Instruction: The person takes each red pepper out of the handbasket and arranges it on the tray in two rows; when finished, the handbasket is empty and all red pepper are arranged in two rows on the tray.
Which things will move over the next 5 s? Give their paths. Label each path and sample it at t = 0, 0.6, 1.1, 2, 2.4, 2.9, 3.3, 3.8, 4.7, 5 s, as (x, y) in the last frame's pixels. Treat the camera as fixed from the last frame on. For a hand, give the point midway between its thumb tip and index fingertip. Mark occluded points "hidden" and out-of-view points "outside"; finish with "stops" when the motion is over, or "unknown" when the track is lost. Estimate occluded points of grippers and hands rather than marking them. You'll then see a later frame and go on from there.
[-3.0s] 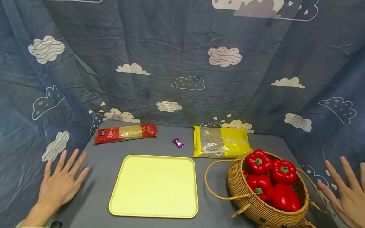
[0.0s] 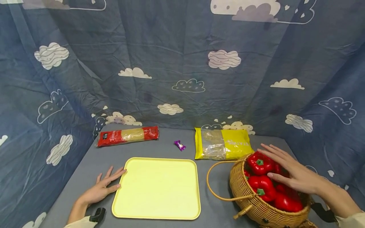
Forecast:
red bell pepper: (261, 163) (261, 163) (261, 163) (263, 161) (264, 159) (265, 155) (261, 153) (254, 152) (236, 145) (226, 145)
right hand: (267, 163) (265, 161) (264, 161) (268, 158) (268, 155) (269, 152) (266, 150) (259, 149) (241, 143) (232, 143)

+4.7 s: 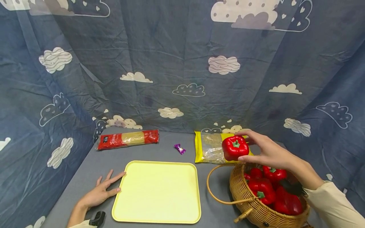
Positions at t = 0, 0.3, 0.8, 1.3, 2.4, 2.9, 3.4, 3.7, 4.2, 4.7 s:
red bell pepper: (236, 148) (226, 148) (211, 146) (190, 147) (153, 150) (147, 155) (146, 161) (145, 162) (142, 162) (140, 163)
right hand: (241, 146) (232, 146) (216, 145) (196, 147) (159, 150) (154, 154) (152, 160) (150, 161) (148, 161) (146, 162)

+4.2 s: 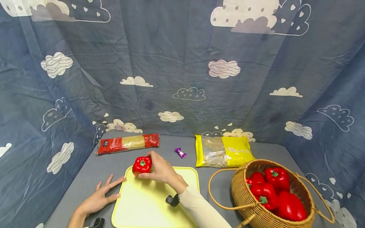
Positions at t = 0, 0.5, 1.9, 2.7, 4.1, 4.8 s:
right hand: (149, 165) (146, 166) (145, 166) (143, 165) (147, 157) (153, 158)

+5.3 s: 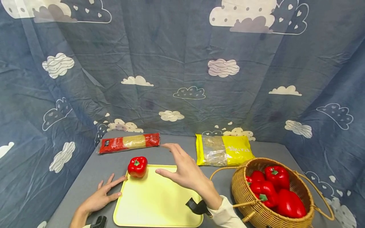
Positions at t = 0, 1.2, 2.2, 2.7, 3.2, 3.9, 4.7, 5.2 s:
right hand: (165, 157) (211, 157) (257, 167) (266, 167) (270, 174) (273, 176) (276, 177) (277, 176)

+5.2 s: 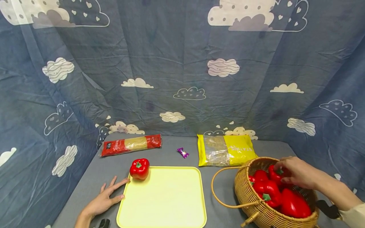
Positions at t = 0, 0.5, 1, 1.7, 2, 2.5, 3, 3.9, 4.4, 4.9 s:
red bell pepper: (281, 175) (279, 173) (275, 169) (269, 160) (262, 155) (247, 150) (234, 148) (212, 147) (200, 148) (188, 152)
right hand: (281, 176) (281, 173) (277, 168) (273, 159) (266, 155) (251, 150) (238, 148) (217, 148) (204, 149) (193, 152)

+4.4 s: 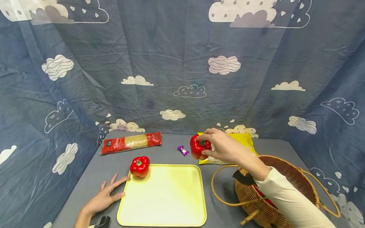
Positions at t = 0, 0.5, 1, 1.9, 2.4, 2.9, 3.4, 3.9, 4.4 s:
red bell pepper: (200, 147) (188, 150) (178, 156) (163, 164) (160, 166) stops
right hand: (205, 148) (193, 150) (181, 155) (166, 163) (164, 165) stops

